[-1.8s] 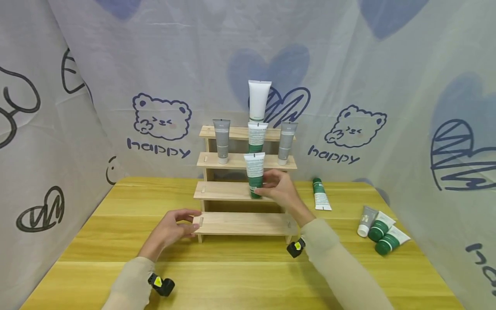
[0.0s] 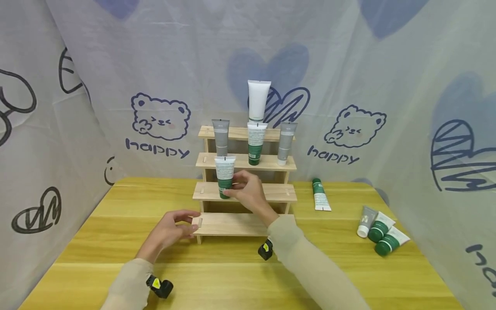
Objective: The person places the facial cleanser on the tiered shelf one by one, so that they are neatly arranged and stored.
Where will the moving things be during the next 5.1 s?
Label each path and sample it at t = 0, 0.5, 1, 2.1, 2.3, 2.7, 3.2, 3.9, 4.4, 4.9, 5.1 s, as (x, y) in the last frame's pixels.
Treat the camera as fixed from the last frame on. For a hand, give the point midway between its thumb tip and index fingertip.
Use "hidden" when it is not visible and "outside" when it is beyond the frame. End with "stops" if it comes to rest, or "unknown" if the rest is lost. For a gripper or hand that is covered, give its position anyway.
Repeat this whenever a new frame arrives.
white and green cleanser tube: (320, 195) (320, 195) (320, 195) (320, 195) (320, 195) (320, 195) (320, 194) (318, 193) (317, 189) (318, 182) (319, 178)
right hand: (227, 183) (225, 184) (224, 184) (268, 182) (285, 181) (304, 186) (315, 192) (317, 200) (321, 193) (320, 180) (320, 176)

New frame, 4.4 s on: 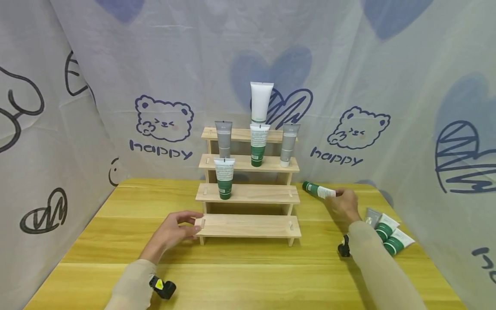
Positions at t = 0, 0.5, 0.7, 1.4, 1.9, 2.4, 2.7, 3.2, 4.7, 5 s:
white and green cleanser tube: (319, 191) (320, 184) (321, 179) (324, 172) (320, 170) (307, 169) (297, 170) (279, 175) (257, 177) (257, 177)
right hand: (324, 194) (323, 181) (323, 177) (326, 163) (319, 158) (307, 156) (296, 157) (277, 159) (256, 163) (257, 164)

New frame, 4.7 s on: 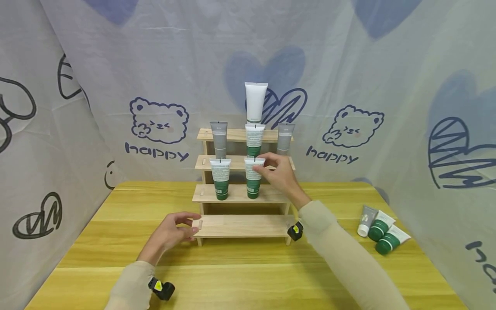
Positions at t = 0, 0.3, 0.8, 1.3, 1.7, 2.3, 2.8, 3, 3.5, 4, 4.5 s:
right hand: (252, 163) (253, 164) (253, 165) (266, 167) (304, 182) (358, 208) (379, 223) (382, 226) (385, 230) (389, 235) (386, 239)

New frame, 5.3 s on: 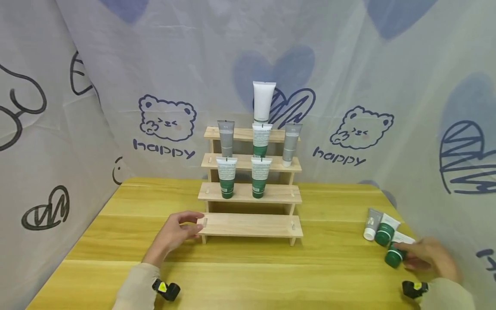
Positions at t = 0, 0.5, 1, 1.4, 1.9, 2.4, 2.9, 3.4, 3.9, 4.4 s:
white and green cleanser tube: (398, 250) (402, 253) (410, 250) (395, 229) (378, 219) (365, 211) (344, 195) (321, 183) (304, 178) (296, 176)
right hand: (390, 247) (393, 249) (400, 249) (388, 225) (372, 215) (358, 208) (339, 193) (317, 183) (302, 179) (294, 176)

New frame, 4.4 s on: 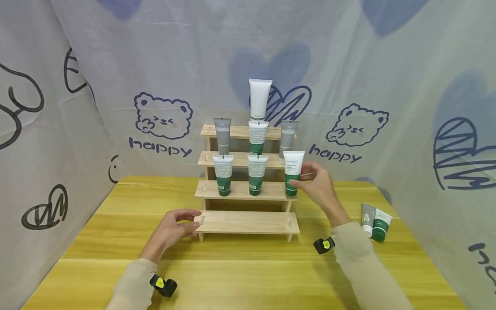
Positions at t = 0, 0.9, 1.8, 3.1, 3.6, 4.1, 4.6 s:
right hand: (290, 174) (283, 177) (291, 178) (374, 210) (377, 218) (378, 220) (372, 224)

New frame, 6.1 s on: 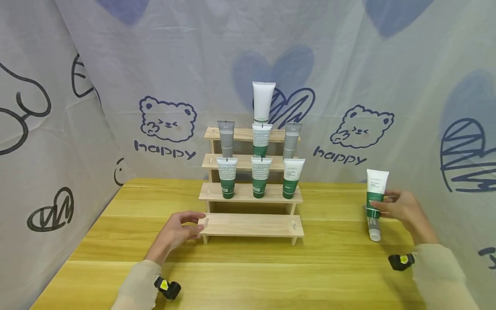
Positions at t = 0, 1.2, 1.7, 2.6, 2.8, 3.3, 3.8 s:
white and green cleanser tube: (376, 194) (351, 186) (336, 186) (308, 193) (302, 194) (280, 200) (259, 205)
right hand: (369, 196) (343, 190) (329, 190) (304, 197) (298, 199) (278, 204) (258, 206)

